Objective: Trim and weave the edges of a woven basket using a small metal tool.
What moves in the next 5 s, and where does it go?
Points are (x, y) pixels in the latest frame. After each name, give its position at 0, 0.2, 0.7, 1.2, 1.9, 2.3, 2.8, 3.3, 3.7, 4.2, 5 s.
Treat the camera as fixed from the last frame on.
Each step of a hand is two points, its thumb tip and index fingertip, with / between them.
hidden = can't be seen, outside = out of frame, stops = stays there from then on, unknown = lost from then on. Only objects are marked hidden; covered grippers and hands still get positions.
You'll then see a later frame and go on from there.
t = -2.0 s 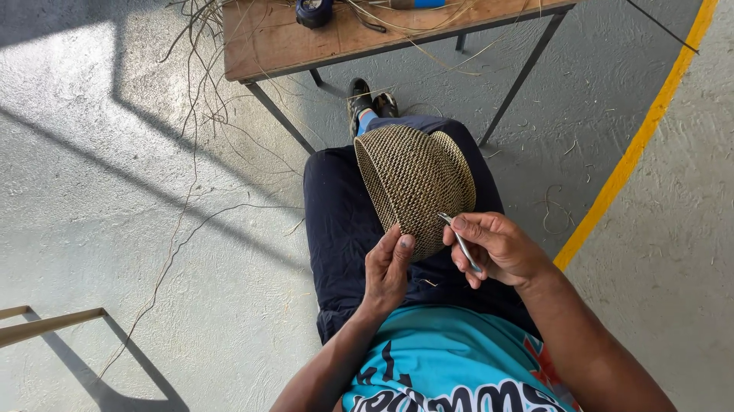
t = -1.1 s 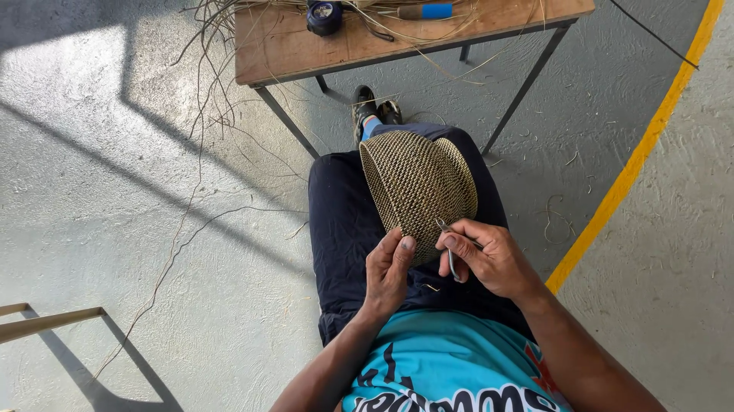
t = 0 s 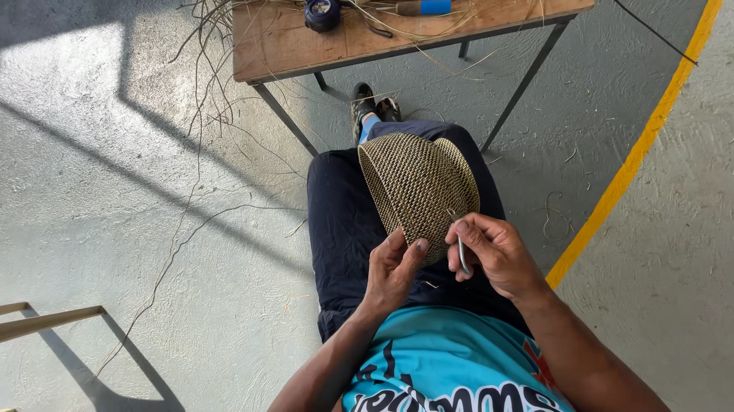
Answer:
woven basket: (417, 196) (415, 197) (415, 196) (417, 197) (416, 194) (405, 199) (409, 197) (414, 180) stops
small metal nippers: (460, 236) (458, 240) (461, 244) (461, 239) (459, 226) (465, 215) (456, 242) (441, 248) (444, 243) (448, 245) (450, 241)
left hand: (422, 243)/(426, 236) (423, 246)/(430, 236) (428, 246)/(432, 240) (436, 249)/(438, 251) (434, 247)/(426, 261) (439, 254)/(441, 245) (435, 229)/(427, 203) (415, 230)/(422, 219) (424, 232)/(433, 232) stops
right hand: (463, 225)/(451, 243) (461, 228)/(451, 245) (464, 229)/(456, 253) (464, 229)/(453, 243) (464, 216)/(452, 230) (467, 208)/(455, 219) (458, 232)/(449, 247) (443, 241)/(435, 253) (446, 235)/(438, 249) (452, 231)/(442, 250) (452, 232)/(442, 245)

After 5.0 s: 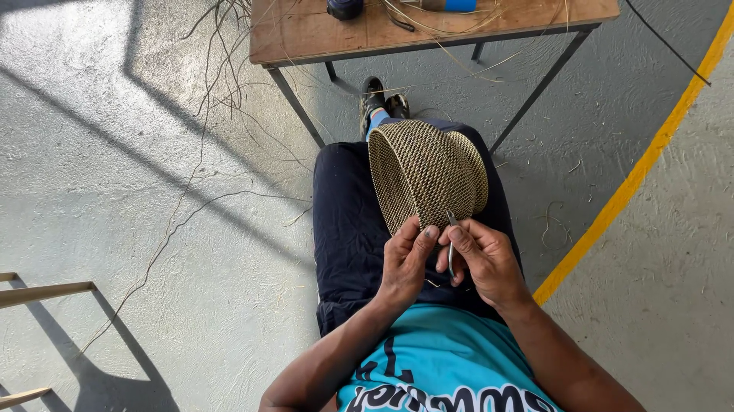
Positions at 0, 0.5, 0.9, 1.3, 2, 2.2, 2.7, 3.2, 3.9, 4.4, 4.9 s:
woven basket: (427, 179) (427, 180) (424, 185) (425, 186) (422, 189) (423, 188) (423, 190) (430, 196) (421, 191) (421, 194) (429, 197)
small metal nippers: (453, 239) (453, 241) (479, 223) (462, 230) (468, 245) (475, 235) (459, 237) (491, 218) (489, 218) (511, 198) (534, 176)
left hand: (430, 231)/(436, 232) (432, 232)/(442, 226) (427, 230)/(433, 233) (430, 242)/(437, 228) (390, 212)/(401, 199) (387, 211)/(397, 198) (385, 214)/(398, 203) (408, 228)/(418, 224) (435, 269)/(435, 249) (442, 276)/(446, 252) (450, 278)/(460, 258)
right hand: (456, 230)/(444, 243) (454, 227)/(447, 248) (484, 209)/(470, 227) (464, 220)/(454, 235) (466, 240)/(460, 259) (478, 228)/(464, 240) (464, 228)/(450, 242) (495, 214)/(478, 224) (494, 210)/(478, 222) (510, 199)/(498, 203) (506, 181)/(511, 169)

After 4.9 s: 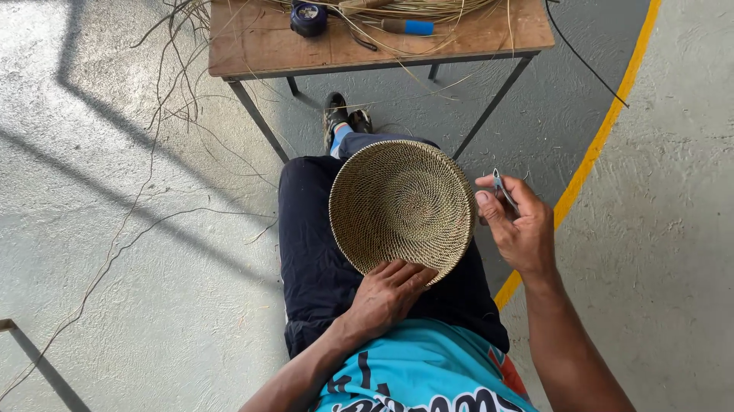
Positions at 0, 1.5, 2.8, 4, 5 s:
woven basket: (403, 211) (433, 211) (379, 200) (375, 191) (387, 193)
small metal nippers: (502, 190) (523, 210) (471, 253) (385, 212) (360, 243)
left hand: (426, 291)/(435, 270) (415, 272)/(408, 237) (335, 189)/(337, 140) (359, 189)/(346, 150) (368, 159)/(358, 139)
right hand: (477, 195)/(481, 183) (499, 210)/(512, 205) (465, 253)/(462, 246) (378, 219)/(378, 214) (360, 252)/(343, 236)

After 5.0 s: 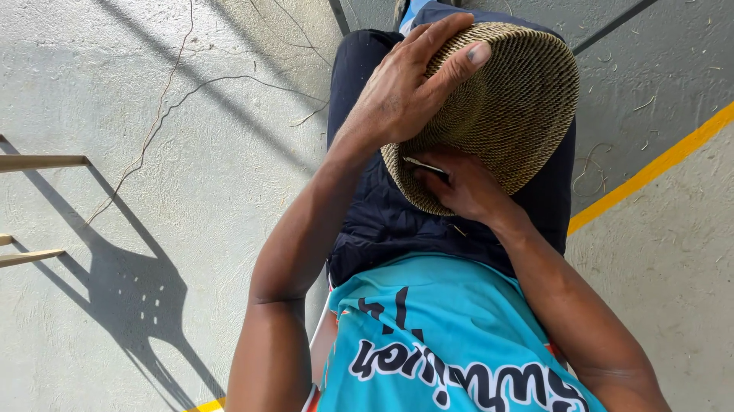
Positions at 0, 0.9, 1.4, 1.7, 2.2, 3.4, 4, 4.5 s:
woven basket: (482, 117) (481, 117) (480, 117) (480, 118) (480, 121) (489, 126) (482, 125) (464, 134)
small metal nippers: (423, 167) (431, 127) (432, 129) (449, 114) (448, 116) (481, 117) (482, 121) (511, 160)
left hand: (472, 63)/(461, 19) (439, 67)/(449, 25) (434, 70)/(446, 27) (432, 74)/(446, 31) (436, 75)/(448, 33) (446, 85)/(451, 43) (442, 78)/(447, 41) (428, 89)/(461, 30)
right hand: (421, 178)/(405, 154) (419, 129)/(413, 138) (424, 122)/(422, 143) (441, 109)/(432, 119) (447, 107)/(435, 125) (479, 108)/(465, 113) (487, 113)/(470, 122) (496, 161)/(495, 158)

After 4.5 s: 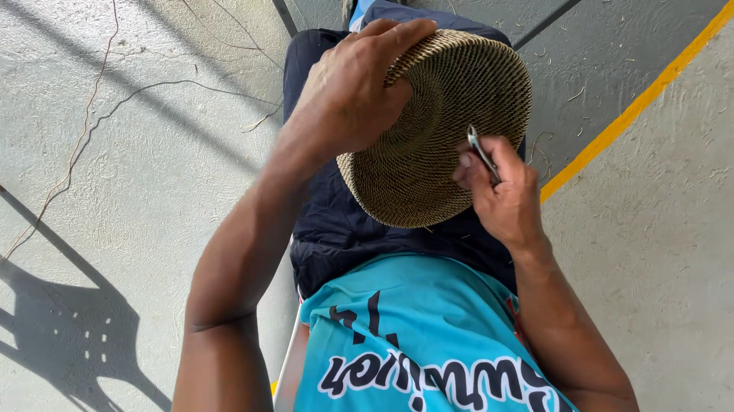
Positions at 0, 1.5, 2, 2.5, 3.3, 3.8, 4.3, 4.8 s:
woven basket: (435, 128) (448, 108) (447, 104) (447, 105) (449, 103) (446, 105) (447, 106) (459, 110)
small metal nippers: (482, 152) (428, 176) (410, 162) (408, 162) (412, 164) (409, 163) (412, 133) (396, 134)
left hand: (396, 83)/(426, 22) (368, 111)/(379, 70) (371, 106)/(374, 66) (371, 104)/(374, 69) (370, 104)/(374, 71) (370, 107)/(374, 70) (378, 104)/(374, 64) (365, 107)/(379, 66)
right hand: (467, 154)/(466, 151) (417, 180)/(417, 188) (394, 163)/(397, 171) (391, 166)/(396, 173) (396, 170)/(405, 177) (394, 172)/(404, 176) (398, 132)/(399, 142) (384, 133)/(383, 144)

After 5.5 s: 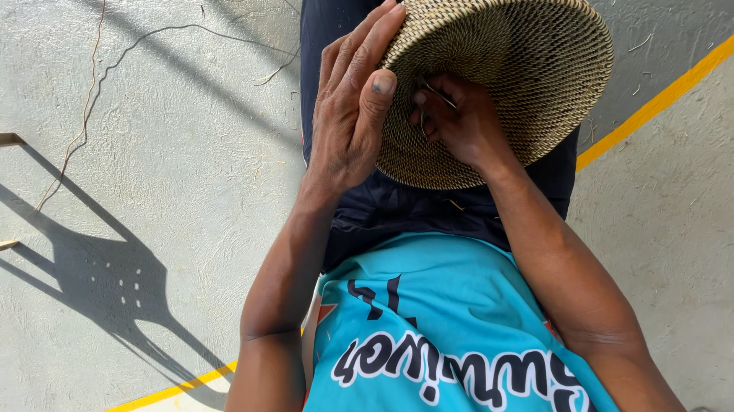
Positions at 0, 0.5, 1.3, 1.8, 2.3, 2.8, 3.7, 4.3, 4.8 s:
woven basket: (489, 86) (489, 83) (485, 85) (481, 85) (483, 85) (484, 87) (483, 86) (466, 96) (466, 79)
small metal nippers: (431, 98) (432, 97) (457, 70) (486, 56) (485, 54) (484, 54) (476, 78) (517, 136) (484, 126)
left hand: (385, 79)/(392, 28) (389, 80)/(396, 28) (400, 82)/(390, 26) (405, 84)/(390, 31) (406, 84)/(391, 29) (408, 87)/(393, 31) (394, 77)/(390, 27) (467, 25)/outside (370, 114)/(336, 55)
right hand: (419, 93)/(412, 92) (421, 93)/(415, 102) (452, 61)/(441, 76) (488, 51)/(472, 55) (492, 48)/(474, 50) (500, 45)/(476, 46) (484, 71)/(462, 78) (501, 137)/(502, 127) (474, 134)/(480, 126)

